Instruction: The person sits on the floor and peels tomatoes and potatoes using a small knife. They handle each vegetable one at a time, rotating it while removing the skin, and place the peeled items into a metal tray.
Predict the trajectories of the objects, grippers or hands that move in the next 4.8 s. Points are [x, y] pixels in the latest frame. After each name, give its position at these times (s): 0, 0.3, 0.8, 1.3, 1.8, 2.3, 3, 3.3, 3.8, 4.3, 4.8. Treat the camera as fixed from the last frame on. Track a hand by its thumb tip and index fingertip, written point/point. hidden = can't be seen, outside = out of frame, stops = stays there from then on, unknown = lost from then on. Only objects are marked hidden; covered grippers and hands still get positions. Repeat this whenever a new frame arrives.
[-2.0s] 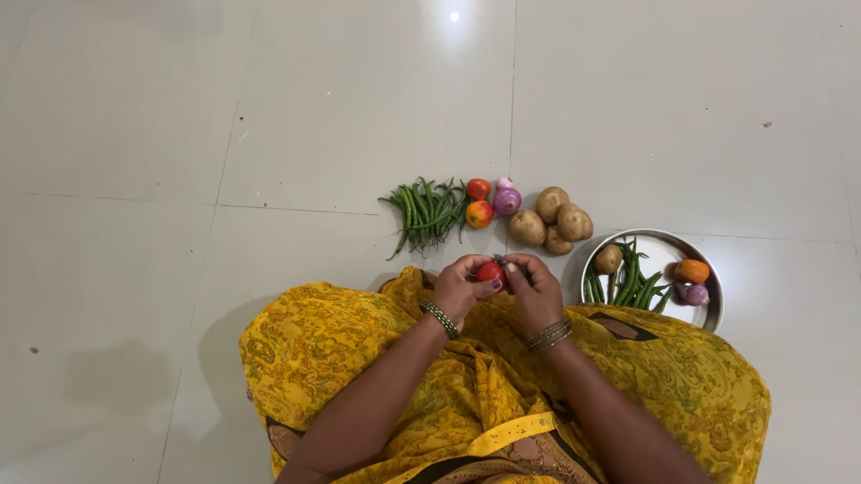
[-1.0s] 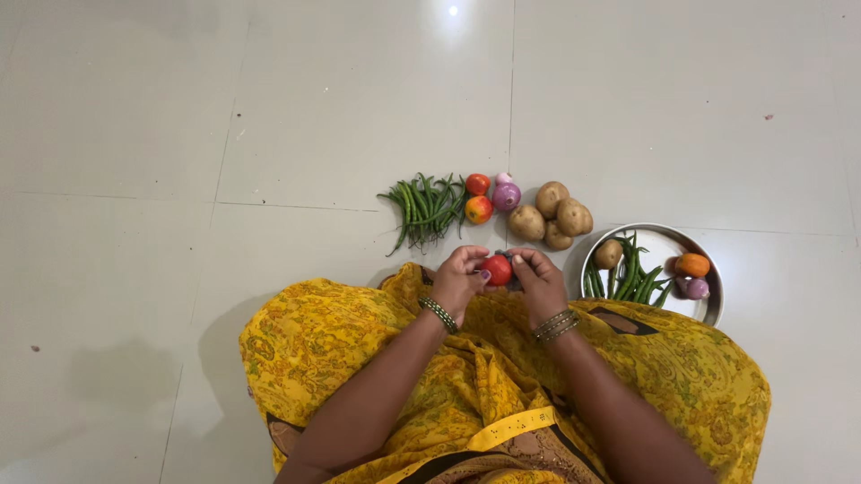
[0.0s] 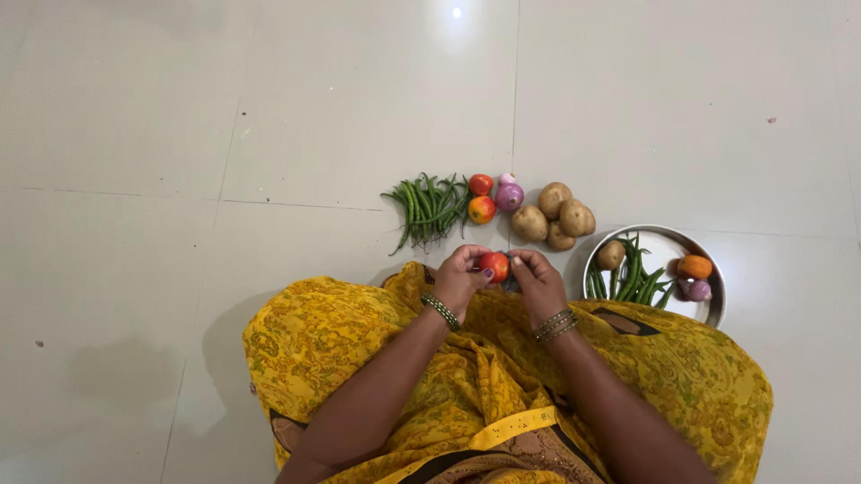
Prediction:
red tomato: [494, 268] [490, 258] [496, 267] [478, 257] [493, 256] [497, 245] [502, 229] stops
orange tomato: [694, 268] [694, 268] [694, 268] [694, 268] [694, 268] [694, 268] [694, 268] [694, 268] [665, 260] [637, 253] [609, 246]
small blue-green cloth: [511, 278] [506, 277] [512, 276] [514, 260] [657, 224] [772, 237] [712, 264] hidden hidden hidden hidden
left hand: [490, 272]/[490, 253] [493, 266]/[487, 246] [494, 270]/[496, 251] [485, 264]/[476, 242] [490, 264]/[494, 245] [494, 246]/[507, 223] [495, 209]/[493, 179] [443, 326]/[450, 325] [434, 329]/[434, 319] [455, 259]/[453, 260] [519, 285]/[514, 277]
right hand: [516, 261]/[509, 255] [511, 265]/[507, 258] [519, 261]/[513, 257] [526, 251]/[524, 246] [688, 218]/[688, 212] [807, 238]/[815, 229] [717, 238]/[732, 236] [684, 267]/[711, 275] [674, 260]/[699, 269] [672, 251]/[709, 262] [608, 261]/[622, 237]

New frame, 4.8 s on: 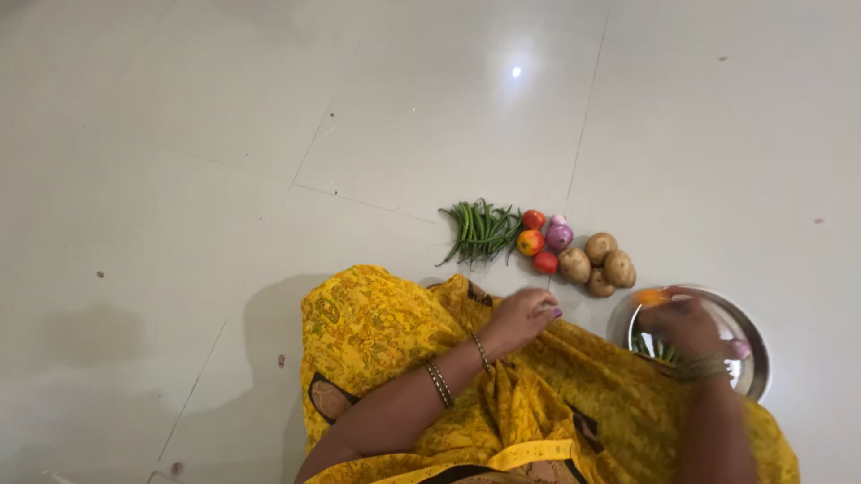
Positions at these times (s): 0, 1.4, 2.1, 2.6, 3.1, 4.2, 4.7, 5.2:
orange tomato: [651, 296] [527, 291] [529, 291] [539, 302] [535, 296] [531, 297] [536, 306] [530, 293]
small blue-green cloth: hidden [537, 304] [545, 299] [554, 297] [550, 297] stops
left hand: [559, 313]/[553, 306] [534, 291]/[532, 289] [537, 298]/[537, 283] [543, 307]/[547, 294] [541, 302]/[545, 287] [532, 299]/[533, 283] [539, 311]/[540, 290] [538, 301]/[536, 285]
right hand: [646, 310]/[662, 291] [546, 304]/[549, 291] [546, 308]/[551, 287] [559, 297]/[558, 285] [554, 297]/[556, 284] [552, 297]/[548, 288] [555, 295]/[548, 286] [552, 297]/[556, 290]

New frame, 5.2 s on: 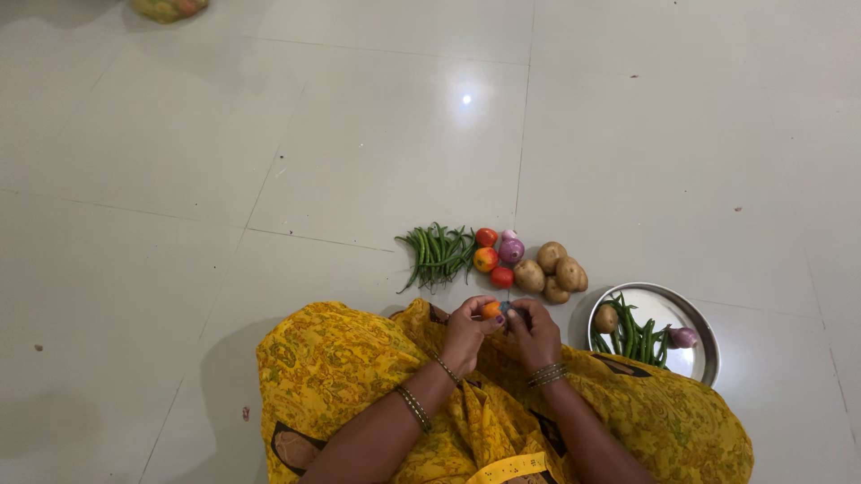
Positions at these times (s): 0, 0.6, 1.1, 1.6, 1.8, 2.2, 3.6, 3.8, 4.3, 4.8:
orange tomato: [491, 311] [501, 317] [491, 311] [495, 312] [487, 308] [507, 319] [494, 309] [504, 314] [494, 305] [500, 307]

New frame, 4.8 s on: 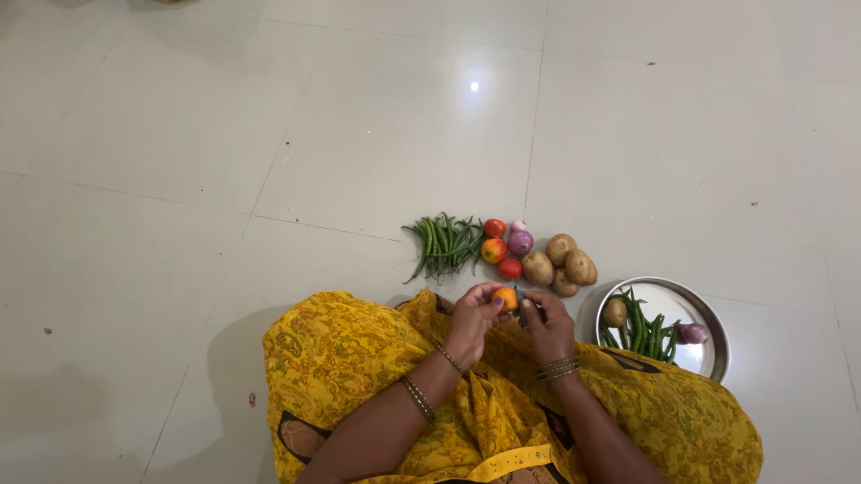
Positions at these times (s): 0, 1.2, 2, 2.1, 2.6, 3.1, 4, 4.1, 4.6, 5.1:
left hand: [501, 298]/[503, 287] [508, 314]/[511, 299] [509, 316]/[508, 298] [510, 315]/[509, 299] [501, 304]/[500, 291] stops

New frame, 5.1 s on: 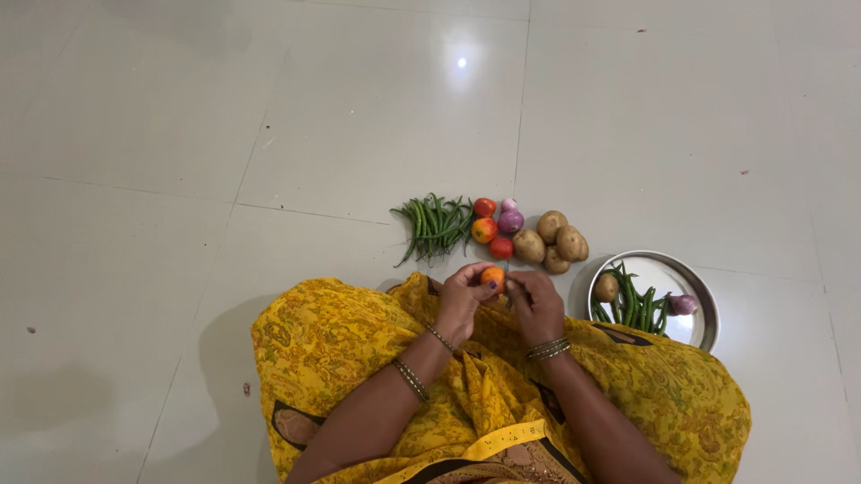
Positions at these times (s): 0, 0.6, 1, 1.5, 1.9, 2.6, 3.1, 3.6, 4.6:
small blue-green cloth: [509, 290] [507, 273] [511, 283] [512, 290] [508, 277] [506, 266] [513, 277] [509, 268] [517, 277]
right hand: [510, 284]/[511, 277] [509, 282]/[512, 275] [512, 278]/[514, 272] [511, 281]/[511, 277] [512, 278]/[513, 274] [508, 278]/[514, 270] [519, 271]/[519, 266] [516, 272]/[518, 265] [523, 270]/[521, 263]

